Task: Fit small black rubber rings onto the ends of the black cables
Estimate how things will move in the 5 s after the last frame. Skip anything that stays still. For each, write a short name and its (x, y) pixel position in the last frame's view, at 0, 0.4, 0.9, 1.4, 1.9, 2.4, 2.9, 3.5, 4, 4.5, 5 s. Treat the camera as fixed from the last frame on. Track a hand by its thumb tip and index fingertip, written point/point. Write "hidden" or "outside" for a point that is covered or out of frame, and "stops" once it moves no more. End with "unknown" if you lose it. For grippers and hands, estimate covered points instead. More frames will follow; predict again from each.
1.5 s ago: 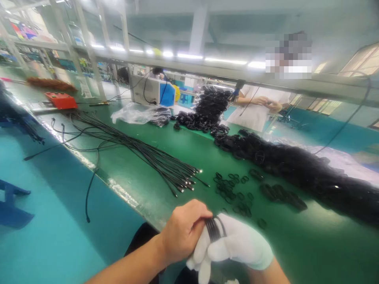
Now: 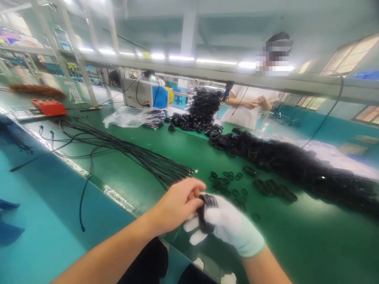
coiled black cable: (205, 213) (206, 211) (202, 212) (202, 213) (207, 208) (207, 208) (209, 207) (235, 197) (228, 194) (240, 208) (231, 200)
small black rubber ring: hidden hidden hidden hidden hidden hidden hidden hidden (214, 195) (221, 211) (210, 206)
left hand: (198, 200)/(206, 197) (197, 196)/(201, 199) (198, 202)/(198, 200) (191, 201)/(203, 201) (194, 206)/(198, 203) (200, 221)/(199, 221) (200, 201)/(205, 203) (215, 188)/(213, 190) (216, 193)/(212, 198) (217, 199)/(211, 204) (203, 213)/(213, 204)
right hand: (203, 217)/(190, 205) (202, 207)/(192, 203) (192, 215)/(191, 217) (194, 215)/(187, 211) (203, 202)/(194, 199) (201, 204)/(196, 205) (199, 216)/(196, 209) (237, 190)/(222, 186) (219, 192)/(219, 187) (245, 211)/(223, 210) (224, 201)/(217, 191)

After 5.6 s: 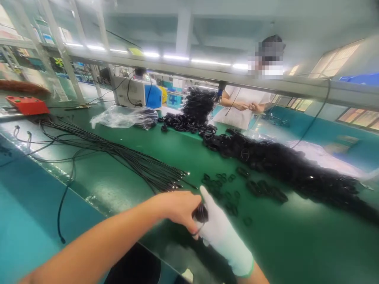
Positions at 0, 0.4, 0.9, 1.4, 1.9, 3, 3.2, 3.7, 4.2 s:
coiled black cable: (201, 214) (220, 214) (207, 214) (201, 207) (200, 204) (197, 209) (195, 208) (197, 209) (193, 209)
small black rubber ring: (200, 228) (202, 213) hidden hidden hidden hidden hidden hidden hidden
left hand: (195, 233)/(197, 218) (197, 213)/(199, 220) (200, 201)/(214, 204) (195, 198)/(204, 192) (198, 191)/(199, 197) (197, 208)/(191, 214) (187, 203)/(194, 198) (190, 197)/(198, 197) (191, 210)/(200, 195)
right hand: (193, 227)/(201, 190) (214, 231)/(206, 206) (215, 211)/(196, 210) (211, 196)/(195, 201) (201, 208)/(196, 191) (194, 217)/(191, 204) (193, 220)/(190, 204) (196, 213)/(191, 199) (197, 208)/(187, 201)

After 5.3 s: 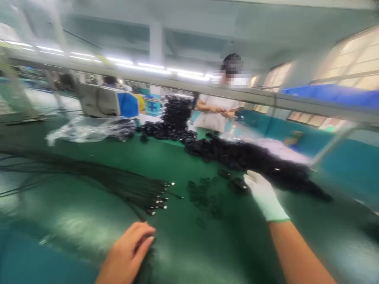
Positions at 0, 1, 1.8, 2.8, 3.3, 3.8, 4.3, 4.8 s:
black cable with metal plugs: hidden (113, 215) (104, 153) (184, 221) (184, 204) (196, 228) (202, 224) (201, 229)
left hand: (155, 239)/(159, 236) (112, 218)/(115, 219) (104, 155)/(110, 151) (183, 213)/(184, 221) (172, 210)/(175, 213) (190, 224)/(190, 229) (186, 202)/(185, 210) (196, 217)/(188, 214)

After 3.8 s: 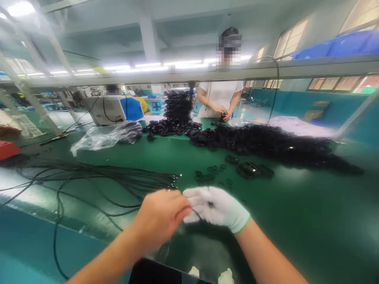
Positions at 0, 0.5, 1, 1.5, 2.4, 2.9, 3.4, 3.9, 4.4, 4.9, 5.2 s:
black cable with metal plugs: (195, 212) (202, 209) (200, 213) (205, 207) (201, 205) (185, 238) (200, 198) (187, 216) (186, 235) (185, 226) (181, 223)
left hand: (188, 209)/(189, 214) (188, 191)/(188, 198) (196, 203)/(188, 201) (177, 207)/(181, 211) (174, 205)/(178, 208) (180, 218)/(179, 216) unknown
right hand: (201, 191)/(188, 193) (201, 195)/(186, 197) (196, 208)/(180, 209) (208, 189)/(194, 183) (199, 188)/(190, 185) (181, 224)/(173, 229) (201, 183)/(195, 176) (182, 206)/(175, 202) (180, 224)/(171, 229) (181, 222)/(170, 225) (177, 234)/(166, 242)

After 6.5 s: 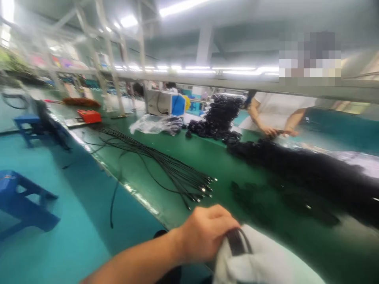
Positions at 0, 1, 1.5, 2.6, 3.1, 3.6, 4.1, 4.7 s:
black cable with metal plugs: (237, 243) (237, 232) (237, 224) (231, 224) (279, 211) (271, 211) (270, 215) (248, 216)
small black rubber ring: hidden hidden hidden hidden hidden (245, 199) (245, 207) (241, 214)
left hand: (234, 238)/(244, 235) (226, 215)/(241, 221) (229, 209)/(231, 211) (220, 211)/(224, 209) (229, 199)/(229, 200) (246, 201)/(243, 204) (239, 200)/(233, 205) (236, 224)/(246, 203)
right hand: (230, 257)/(226, 270) (236, 246)/(219, 219) (236, 222)/(226, 218) (221, 226)/(216, 222) (277, 200)/(266, 196) (263, 200)/(259, 196) (273, 224)/(251, 208) (241, 225)/(233, 203)

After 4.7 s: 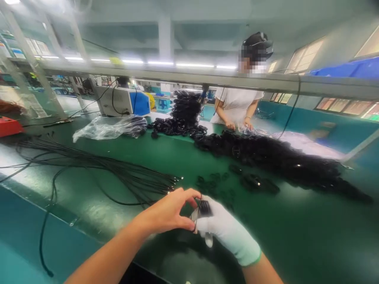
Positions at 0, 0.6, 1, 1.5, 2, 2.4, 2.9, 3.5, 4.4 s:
black cable with metal plugs: (204, 213) (205, 214) (209, 218) (203, 217) (196, 216) (193, 215) (190, 210) (186, 217) hidden
left hand: (192, 226)/(202, 200) (187, 220)/(189, 231) (197, 206)/(198, 202) (193, 204)/(206, 203) (187, 205)/(198, 202) (187, 207)/(198, 196) (192, 211)/(188, 214) (179, 208)/(189, 205) (140, 215)/(144, 216)
right hand: (197, 227)/(191, 203) (195, 231)/(192, 210) (207, 235)/(195, 205) (205, 205)/(194, 219) (196, 208)/(189, 212) (200, 198)/(180, 211) (189, 222)/(185, 204) (186, 231)/(181, 208) unknown

